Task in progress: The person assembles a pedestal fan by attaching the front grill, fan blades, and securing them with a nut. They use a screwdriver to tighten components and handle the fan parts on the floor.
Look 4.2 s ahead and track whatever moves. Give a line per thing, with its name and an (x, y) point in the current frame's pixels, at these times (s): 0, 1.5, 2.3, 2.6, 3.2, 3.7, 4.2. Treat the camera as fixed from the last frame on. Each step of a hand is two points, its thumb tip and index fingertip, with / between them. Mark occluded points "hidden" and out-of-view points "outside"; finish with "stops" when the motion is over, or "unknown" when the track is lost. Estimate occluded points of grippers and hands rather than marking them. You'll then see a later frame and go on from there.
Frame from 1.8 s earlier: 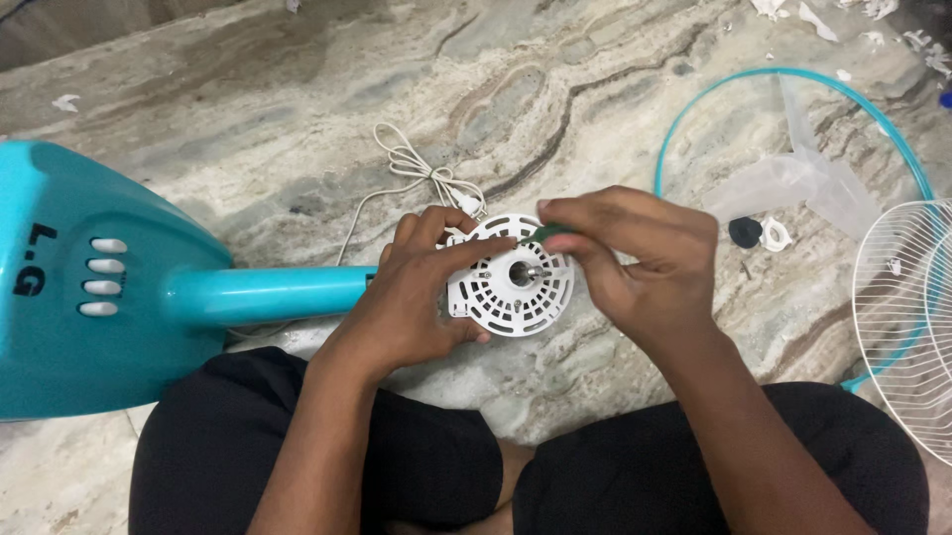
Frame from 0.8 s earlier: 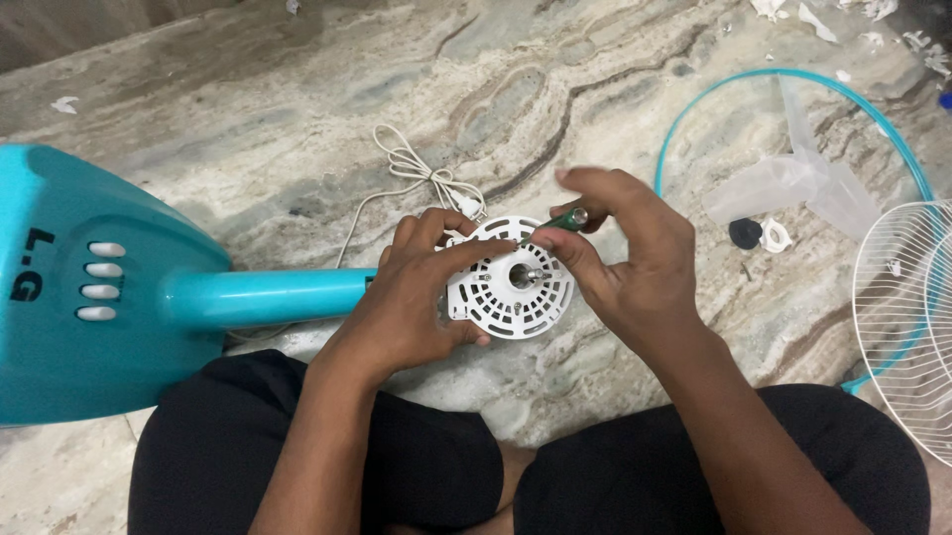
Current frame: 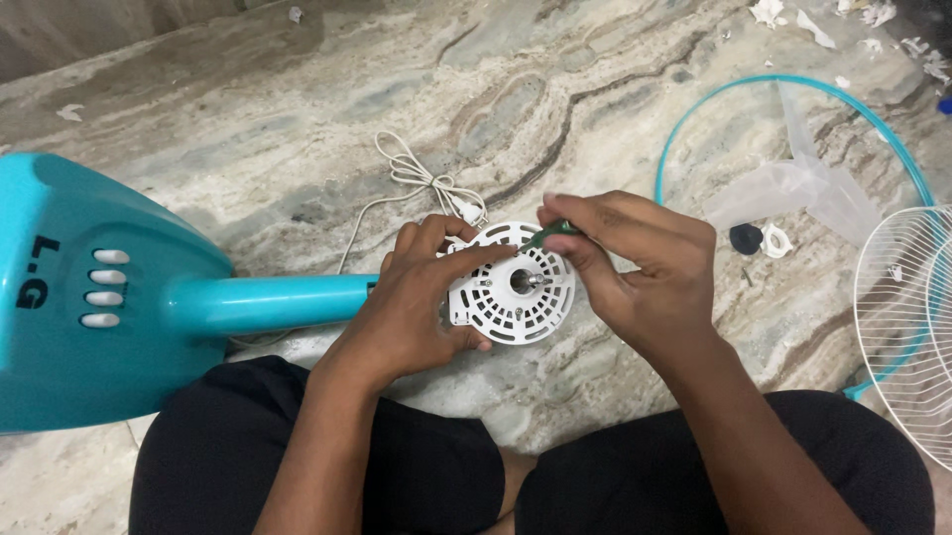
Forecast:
right hand: (547, 236)/(545, 197) (589, 227)/(542, 208) (542, 243)/(511, 215) (552, 244)/(519, 220) (558, 239)/(519, 205) (524, 232)/(551, 214) (563, 233)/(525, 209)

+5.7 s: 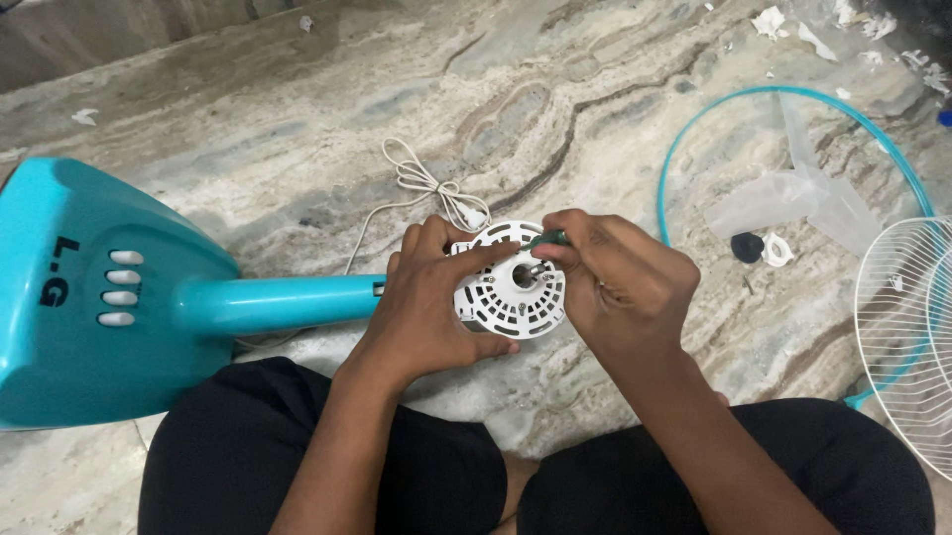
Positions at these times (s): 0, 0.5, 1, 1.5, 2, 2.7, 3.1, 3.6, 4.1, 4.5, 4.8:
green-handled screwdriver: (546, 238) (529, 237) (536, 237) (544, 235) (544, 232) (550, 228) (545, 232) (557, 222) (545, 234) (545, 229) (585, 219)
left hand: (510, 362)/(517, 251) (511, 368)/(515, 253) (508, 364)/(518, 254) (509, 365)/(518, 251) (509, 364)/(514, 252) (512, 364)/(511, 252) (513, 368)/(514, 254) (509, 368)/(512, 254) (512, 363)/(511, 254) (512, 364)/(512, 257) (502, 380)/(490, 215)
right hand: (561, 232)/(553, 207) (535, 245)/(527, 208) (553, 230)/(526, 214) (561, 219)/(547, 196) (549, 234)/(528, 202) (521, 227)/(548, 220) (555, 235)/(524, 210) (542, 219)/(549, 197) (524, 233)/(544, 220) (523, 223)/(542, 219) (601, 189)/(604, 180)

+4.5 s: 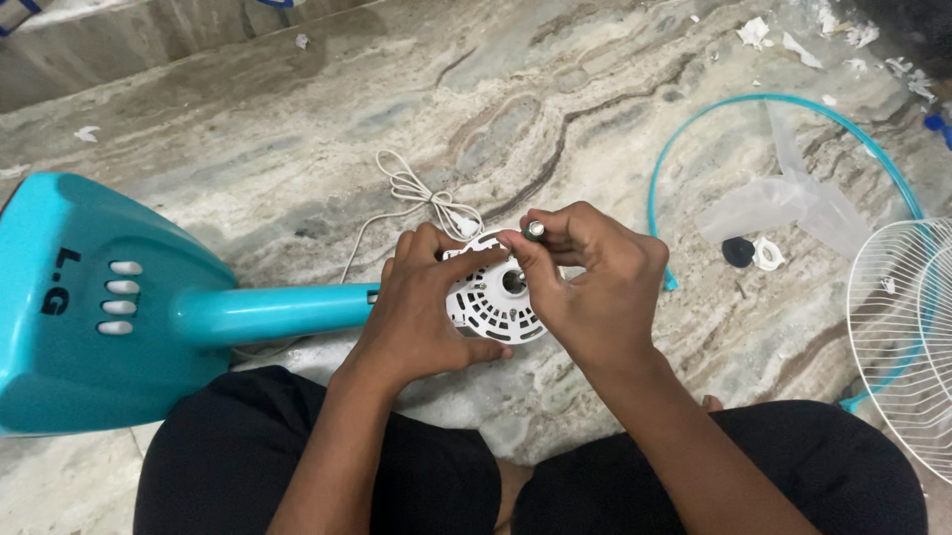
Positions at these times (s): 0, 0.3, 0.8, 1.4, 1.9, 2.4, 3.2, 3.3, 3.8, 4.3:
green-handled screwdriver: (531, 233) (570, 223) (573, 268) (570, 273) (566, 276) (576, 272) (662, 283) (661, 282) (639, 292) (636, 294)
left hand: (504, 368)/(502, 262) (494, 383)/(479, 221) (479, 358)/(458, 237) (484, 357)/(463, 242) (492, 373)/(473, 239) (491, 316)/(470, 250) (516, 309)/(514, 286) (516, 311)/(503, 274) (512, 285)/(511, 270) (527, 295)/(522, 260)
right hand: (510, 228)/(527, 223) (584, 194)/(587, 184) (540, 358)/(533, 218) (531, 360)/(525, 232) (540, 370)/(529, 220) (573, 290)/(567, 270) (638, 286)/(671, 282) (640, 286)/(669, 282) (618, 298)/(650, 287) (615, 302)/(643, 291)

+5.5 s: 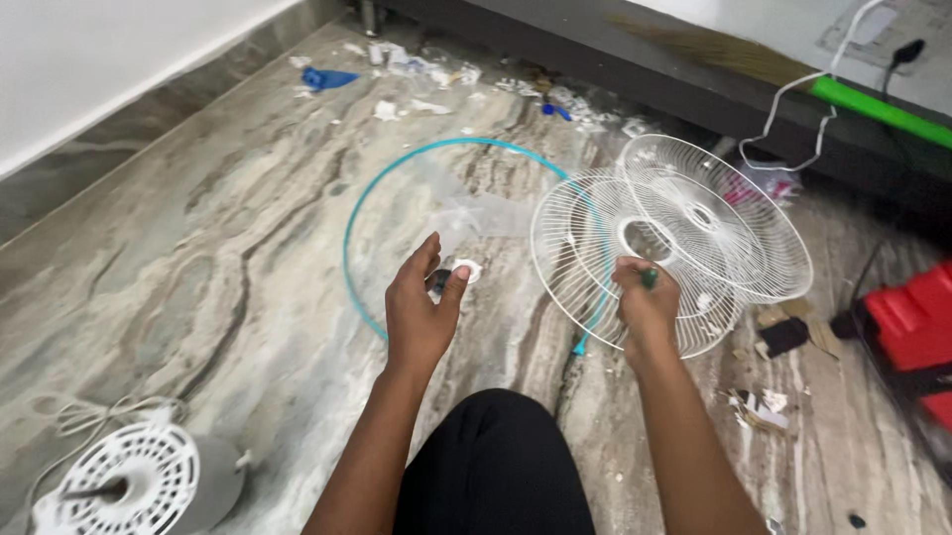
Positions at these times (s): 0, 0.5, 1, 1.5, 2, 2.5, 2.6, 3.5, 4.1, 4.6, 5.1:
green-handled screwdriver: (647, 278) hidden hidden hidden (527, 275) (375, 270) (373, 268) (364, 282) (355, 282) (385, 290) (378, 301)
white wire fan grill with perforated hub: (704, 215) (704, 215) (693, 207) (590, 176) (287, 208) (106, 408) (127, 416) (100, 431) (52, 411) (123, 442) (140, 460)
left hand: (467, 267)/(433, 234) (484, 253)/(457, 225) (427, 272)/(401, 242) (396, 257)/(372, 235) (51, 291)/(32, 261) outside outside outside outside outside outside
right hand: (618, 269)/(619, 263) (698, 256)/(694, 256) (697, 261)/(697, 265) (636, 275)/(643, 279) (515, 259)/(481, 239) (346, 222)/(308, 261) (347, 221)/(310, 265) (327, 250)/(322, 261) (324, 237)/(316, 276) (366, 267)/(350, 290) (353, 290)/(341, 308)

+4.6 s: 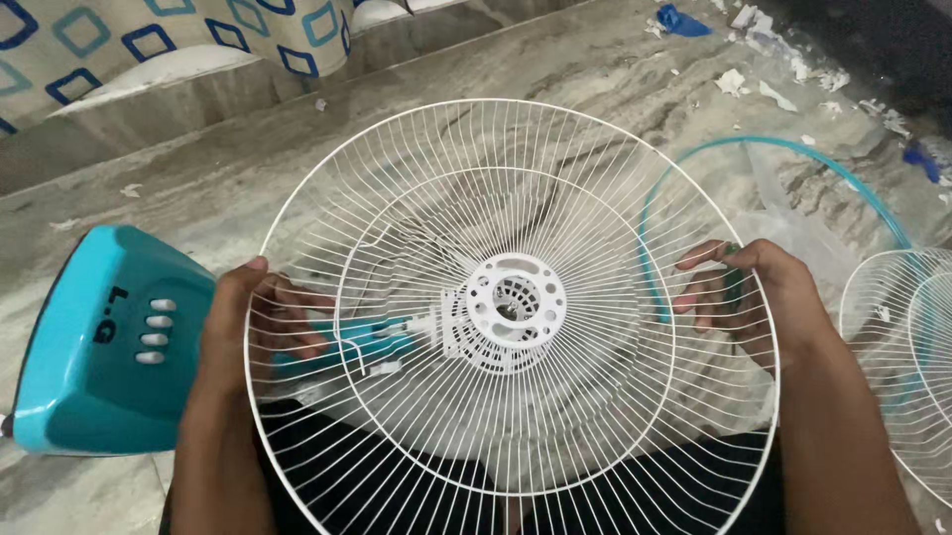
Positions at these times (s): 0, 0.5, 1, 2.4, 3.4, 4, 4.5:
green-handled screwdriver: (732, 285) (711, 291) (712, 298) (703, 255) (704, 265) (703, 269) (717, 265)
white wire fan grill with perforated hub: (515, 300) (506, 320) stops
left hand: (256, 262)/(288, 302) (251, 254)/(303, 285) (276, 266)/(311, 299) (267, 277)/(298, 315) (282, 272)/(302, 315) (288, 262)/(306, 308) (287, 259)/(282, 301)
right hand: (732, 254)/(682, 264) (696, 268)/(656, 274) (691, 268)/(653, 274) (681, 244)/(662, 254) (681, 255)/(663, 268) (669, 264)/(668, 276) (675, 259)/(678, 259)

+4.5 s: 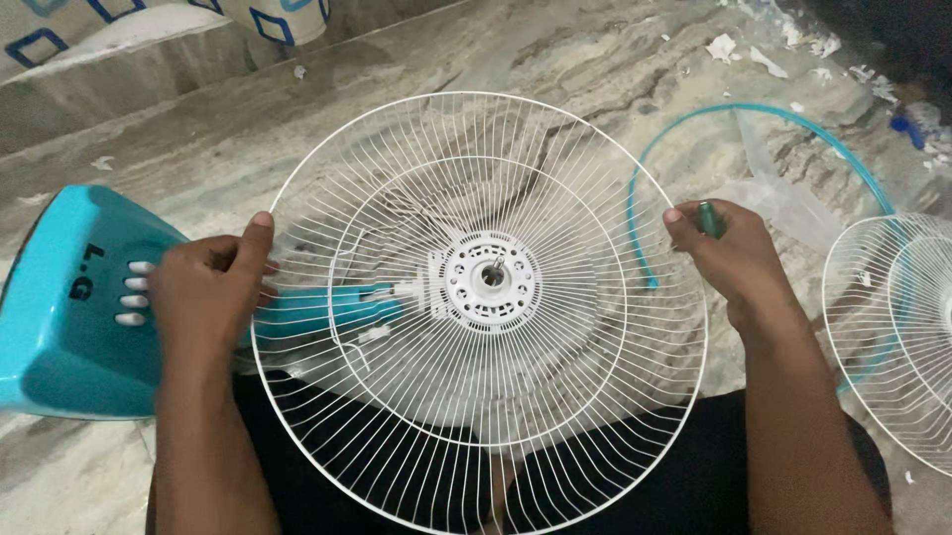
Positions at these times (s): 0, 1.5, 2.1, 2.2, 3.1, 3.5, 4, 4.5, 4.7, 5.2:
green-handled screwdriver: (708, 221) (549, 290) (544, 303) (543, 302) (554, 319) (550, 325) (553, 326) (536, 331) (531, 329) (645, 288)
white wire fan grill with perforated hub: (491, 279) (495, 296) (499, 317) (502, 316) (511, 324) (499, 323) (503, 325) (504, 326) (503, 326) (504, 344)
left hand: (268, 218)/(266, 262) (465, 325)/(450, 264) (476, 349)/(449, 269) (475, 345)/(448, 267) (475, 343)/(463, 302) (464, 347)/(454, 302) (462, 338)/(458, 311) (480, 348)/(464, 325) (481, 347)/(467, 327) (608, 326)/(591, 278)
right hand: (666, 215)/(670, 217) (524, 337)/(537, 288) (528, 348)/(540, 300) (530, 350)/(542, 302) (530, 362)/(545, 317) (519, 364)/(540, 321) (524, 363)/(544, 317) (526, 351)/(536, 330) (525, 349)/(533, 330) (606, 285)/(616, 267)

